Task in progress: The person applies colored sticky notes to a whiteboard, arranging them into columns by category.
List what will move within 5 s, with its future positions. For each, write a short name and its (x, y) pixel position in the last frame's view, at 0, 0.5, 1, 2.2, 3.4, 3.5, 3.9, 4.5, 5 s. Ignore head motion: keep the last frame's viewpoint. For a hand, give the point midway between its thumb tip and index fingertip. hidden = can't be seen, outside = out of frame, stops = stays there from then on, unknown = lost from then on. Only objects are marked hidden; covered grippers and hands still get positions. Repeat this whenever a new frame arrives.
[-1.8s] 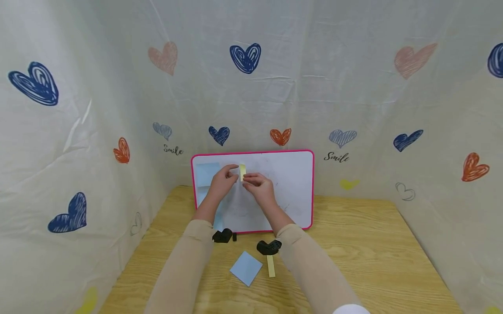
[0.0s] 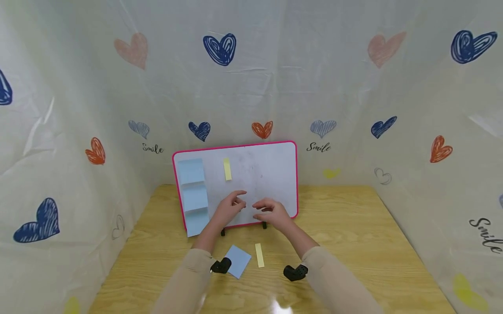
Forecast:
left hand: (243, 198) (249, 223) (254, 244) (255, 255) stops
right hand: (251, 213) (256, 236) (257, 252) (257, 261) (257, 262) (258, 262) (257, 262) (260, 252) (260, 246)

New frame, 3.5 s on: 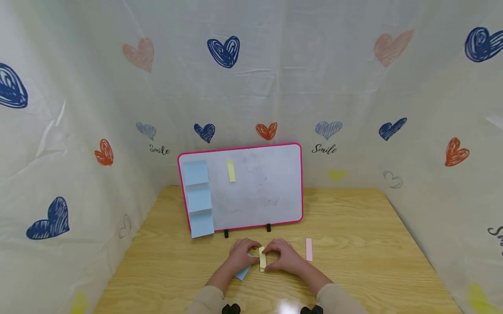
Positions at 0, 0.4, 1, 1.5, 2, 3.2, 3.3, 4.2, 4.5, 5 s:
yellow sticky note strip: hidden (263, 258) (262, 252) (264, 248) (264, 244) (261, 236) (257, 230) (241, 203) (237, 195) (233, 190)
left hand: (259, 255) (259, 257) (259, 257) (260, 257) (259, 257) (258, 255) (257, 253) (238, 221) (231, 211) (223, 198)
right hand: (261, 265) (260, 264) (263, 255) (264, 249) (263, 243) (262, 235) (261, 233) (242, 211) (237, 203) (232, 199)

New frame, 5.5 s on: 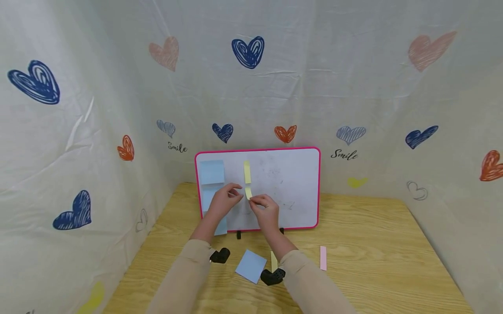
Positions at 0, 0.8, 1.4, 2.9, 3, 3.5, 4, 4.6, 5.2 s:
left hand: (240, 193) (244, 193) (244, 194) (255, 213) (257, 218) (268, 246) (271, 261) (271, 264) (270, 259)
right hand: (246, 201) (245, 204) (245, 207) (273, 235) (275, 239) (275, 258) (274, 268) stops

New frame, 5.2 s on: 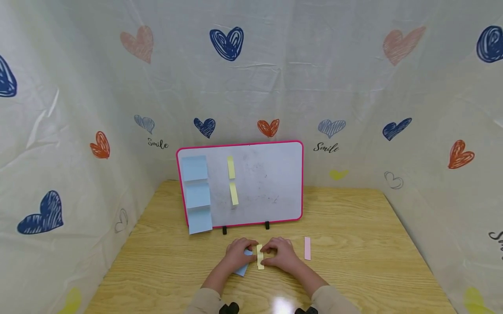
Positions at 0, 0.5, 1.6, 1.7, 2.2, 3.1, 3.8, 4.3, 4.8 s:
yellow sticky note strip: hidden hidden hidden (262, 254) (262, 252) (263, 246) (264, 244) stops
right hand: (258, 261) (259, 262) (258, 264) (259, 262) (262, 257) (264, 245) (265, 242) stops

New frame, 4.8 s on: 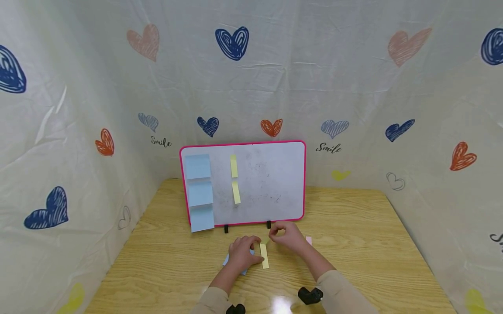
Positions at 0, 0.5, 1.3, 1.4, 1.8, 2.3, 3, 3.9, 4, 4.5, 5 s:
yellow sticky note strip: (266, 241) (266, 239) (248, 219) (246, 217) (241, 213) (239, 211) (237, 212) (237, 213) stops
left hand: (260, 253) (260, 254) (246, 237) (244, 235) (238, 228) (230, 226) (228, 219) (233, 212) (233, 212) (234, 211) (237, 214)
right hand: (267, 239) (267, 236) (250, 228) (248, 227) (242, 223) (237, 221) (235, 221) (235, 223) stops

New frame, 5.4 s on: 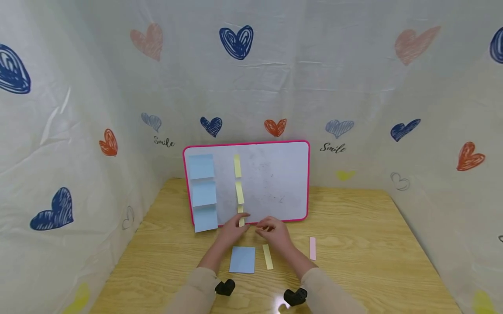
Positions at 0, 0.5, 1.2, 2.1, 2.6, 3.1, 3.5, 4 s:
left hand: (248, 222) (264, 230) (290, 241) (311, 249) stops
right hand: (253, 231) (272, 236) (304, 243) (313, 251) stops

